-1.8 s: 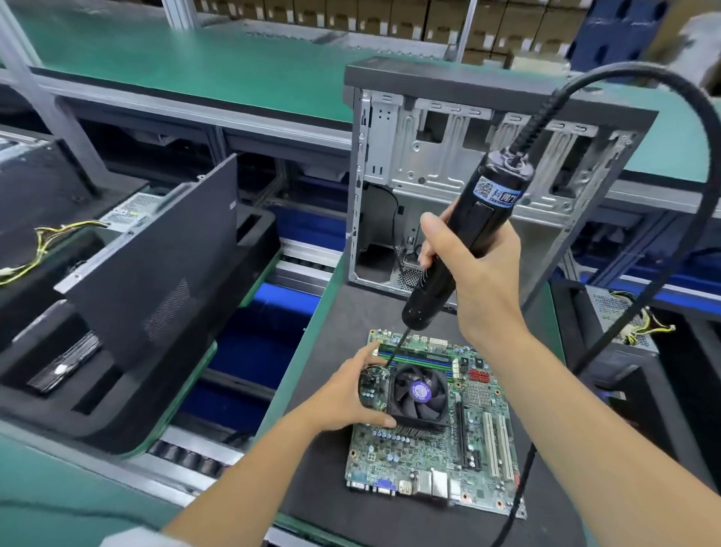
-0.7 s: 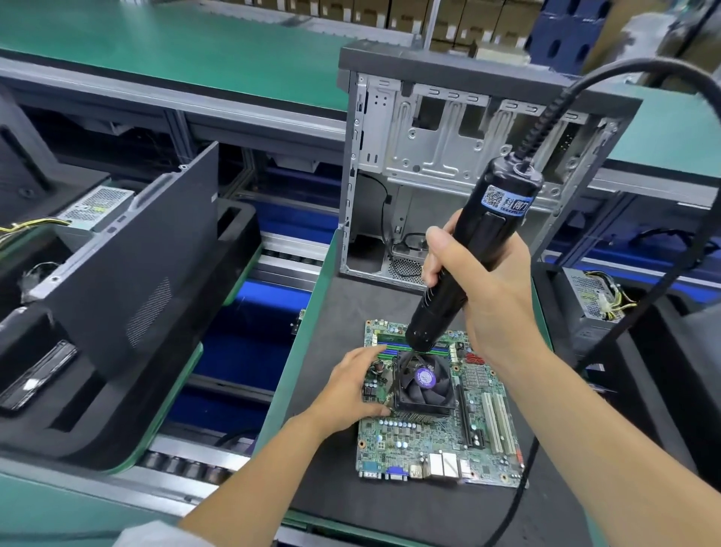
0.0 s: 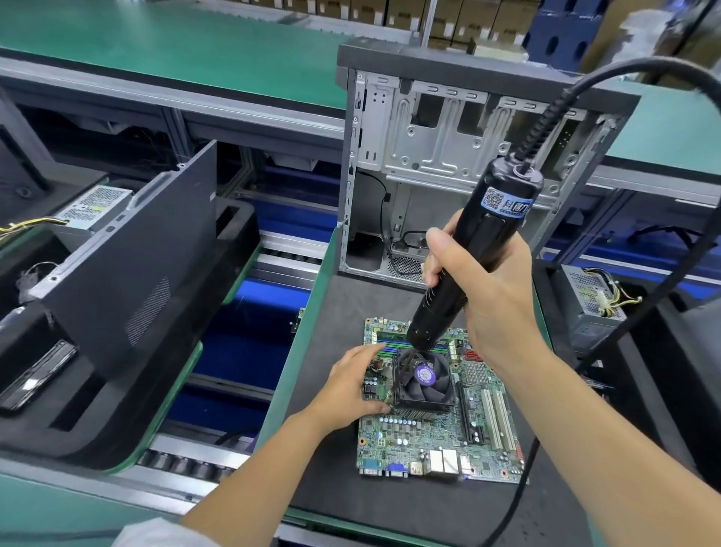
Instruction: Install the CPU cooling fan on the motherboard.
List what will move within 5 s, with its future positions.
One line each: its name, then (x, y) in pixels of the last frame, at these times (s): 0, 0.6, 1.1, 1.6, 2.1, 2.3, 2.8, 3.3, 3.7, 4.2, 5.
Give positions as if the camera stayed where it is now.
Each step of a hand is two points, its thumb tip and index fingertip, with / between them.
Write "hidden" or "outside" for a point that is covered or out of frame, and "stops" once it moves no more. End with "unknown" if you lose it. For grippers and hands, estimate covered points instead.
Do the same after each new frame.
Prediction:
black corded electric screwdriver: (467, 261) (459, 265) (431, 265) (408, 270) (411, 269) (414, 271) (419, 275) (422, 276) (437, 277) (445, 275) (462, 278)
left hand: (391, 408)/(384, 343) (356, 328)/(381, 312) (444, 186)/(480, 220) (433, 225)/(451, 250) (454, 234)/(466, 259) (460, 243)/(471, 265) (475, 255)/(482, 276) (479, 255)/(485, 279) (498, 254)/(499, 282) (506, 250)/(507, 277) (522, 261)/(519, 286)
right hand: (428, 234)/(445, 241) (417, 236)/(438, 252) (397, 228)/(406, 248) (381, 239)/(383, 253) (391, 235)/(400, 224) (390, 239)/(403, 235) (395, 248)/(410, 233) (395, 248)/(414, 223) (413, 246)/(432, 229) (422, 243)/(436, 222) (444, 252)/(462, 232)

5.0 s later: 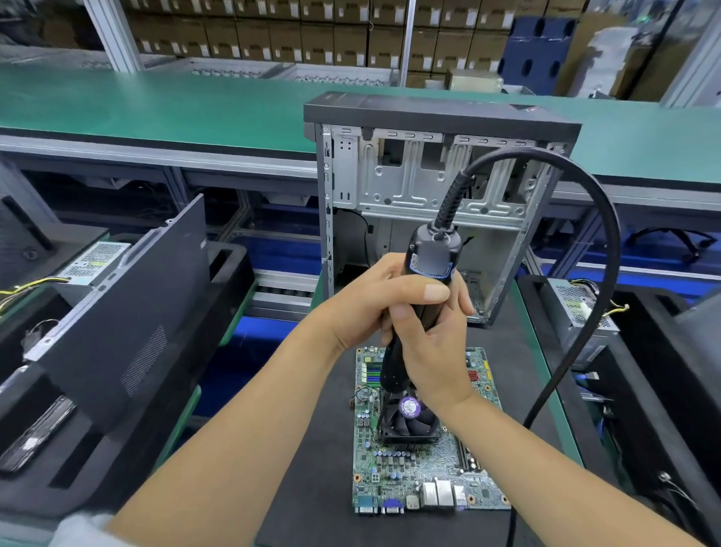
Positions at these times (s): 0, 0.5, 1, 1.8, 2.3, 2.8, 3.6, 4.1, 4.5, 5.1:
black corded electric screwdriver: (415, 312) (435, 314) (454, 273) (422, 278) (419, 281) (387, 291) (394, 283) stops
left hand: (459, 295)/(470, 314) (440, 252)/(460, 243) (397, 450)/(381, 369) (383, 438)/(380, 378) (355, 398)/(374, 383) (428, 248)/(439, 230) (432, 262)/(419, 266) (429, 256)/(416, 263) stops
right hand: (395, 290)/(413, 269) (398, 301)/(411, 295) (416, 253)/(434, 258) (388, 258)/(406, 264) (383, 260)/(401, 269) (354, 288)/(361, 282) (370, 283)/(391, 239) (369, 284)/(384, 240) (367, 284)/(387, 235) (366, 287)/(390, 244)

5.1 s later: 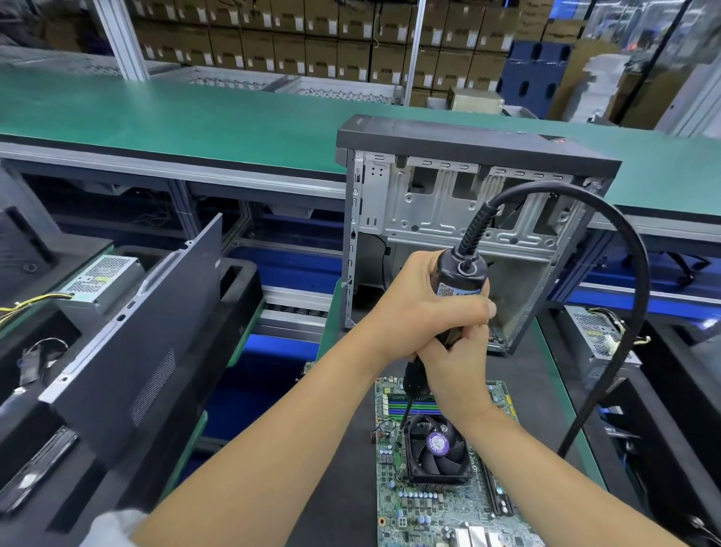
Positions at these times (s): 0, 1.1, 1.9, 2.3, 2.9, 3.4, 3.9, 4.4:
black corded electric screwdriver: (440, 328) (447, 329) (589, 377) (608, 385) (599, 379) (593, 377) (589, 385) (578, 374)
left hand: (482, 304)/(471, 308) (490, 306)/(475, 308) (688, 336)/(641, 345) (703, 348)/(667, 357) (678, 344)/(660, 355) (669, 342)/(646, 355) (652, 363)/(655, 370) (650, 352)/(634, 348)
right hand: (410, 328)/(431, 280) (415, 326)/(440, 269) (541, 357)/(558, 292) (562, 366)/(568, 302) (563, 369)/(560, 301) (556, 368)/(549, 307) (537, 369)/(531, 322) (540, 371)/(535, 349)

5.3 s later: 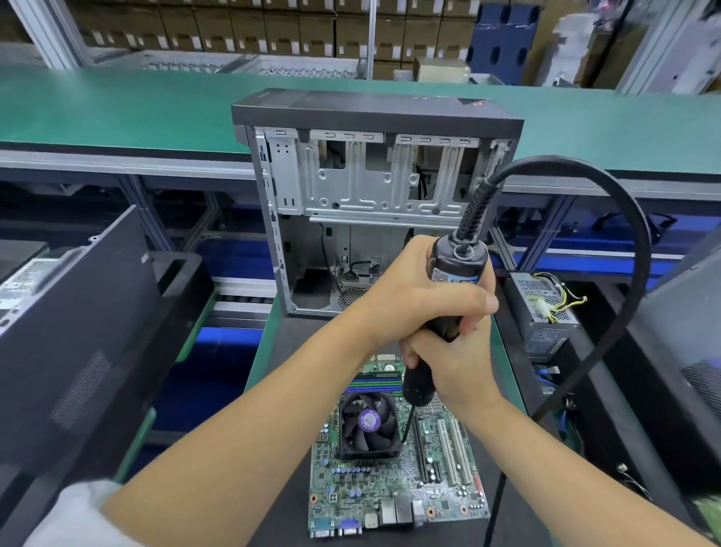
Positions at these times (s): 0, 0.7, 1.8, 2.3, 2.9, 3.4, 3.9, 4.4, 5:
black corded electric screwdriver: (439, 327) (449, 327) (448, 330) (442, 345) (408, 500) outside outside outside outside
left hand: (491, 303)/(474, 308) (498, 303)/(482, 305) (496, 308)/(479, 307) (495, 314)/(481, 317) (512, 472)/(539, 374) outside outside outside outside
right hand: (407, 336)/(416, 341) (414, 335)/(423, 327) (412, 333)/(417, 295) (404, 340)/(406, 308) (342, 449)/(352, 393) outside outside outside outside

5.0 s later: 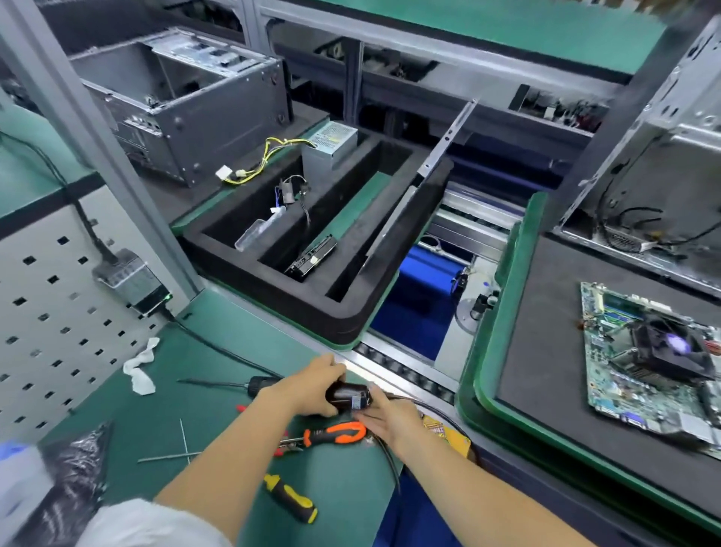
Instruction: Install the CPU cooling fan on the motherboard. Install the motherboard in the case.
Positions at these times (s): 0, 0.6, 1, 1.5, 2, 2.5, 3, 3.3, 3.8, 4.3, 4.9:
green motherboard with CPU fan: (670, 370) (670, 370) (670, 370) (661, 380) (648, 379) (694, 422) outside outside outside stops
open grey computer case: (670, 169) (670, 169) (670, 169) (670, 169) (670, 169) (670, 169) (670, 169) (670, 169) (670, 169) (670, 169) (716, 161)
left hand: (335, 408)/(342, 383) (373, 392)/(370, 377) (581, 345)/(590, 346) (637, 382)/(632, 311) (633, 382)/(636, 317) (701, 404)/(708, 354) outside outside outside (661, 218)/(654, 199) (601, 161)/(602, 145)
right hand: (364, 386)/(361, 403) (394, 393)/(385, 398) (600, 347)/(596, 353) (664, 376)/(651, 324) (666, 376)/(658, 331) outside outside outside outside outside outside

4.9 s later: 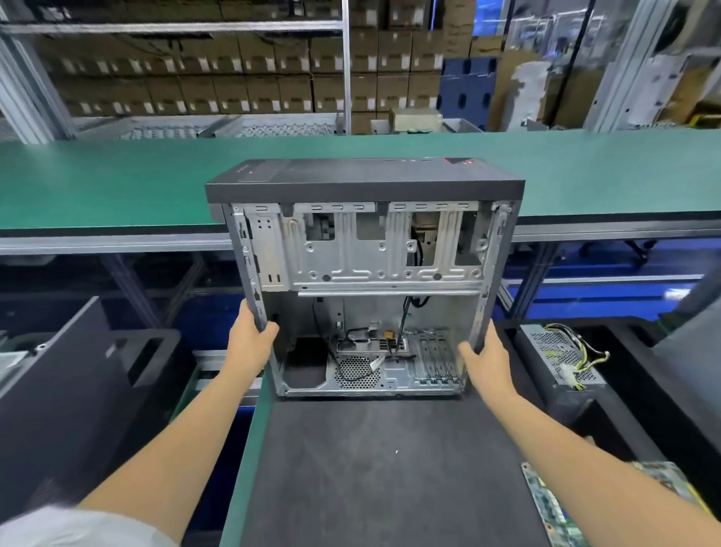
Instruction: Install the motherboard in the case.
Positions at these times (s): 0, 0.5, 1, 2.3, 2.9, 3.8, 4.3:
green motherboard with CPU fan: (620, 513) (620, 513) (620, 513) (620, 513) (620, 513) (620, 513) outside
open grey computer case: (367, 284) (374, 325) (392, 449) (417, 496) (405, 487) stops
black cable bundle: (409, 309) (409, 309) (409, 309) (409, 309) (439, 428) (407, 393) (407, 383)
left hand: (269, 323)/(266, 304) (252, 345)/(243, 329) (239, 407)/(230, 404) (278, 439)/(270, 444) (437, 444)/(437, 464) (418, 398)/(400, 390) (416, 387)/(394, 396)
right hand: (462, 341)/(476, 312) (488, 378)/(491, 341) (547, 468)/(550, 474) (554, 461)/(566, 466) (502, 470)/(483, 460) (561, 457)/(530, 439) outside/(607, 501)

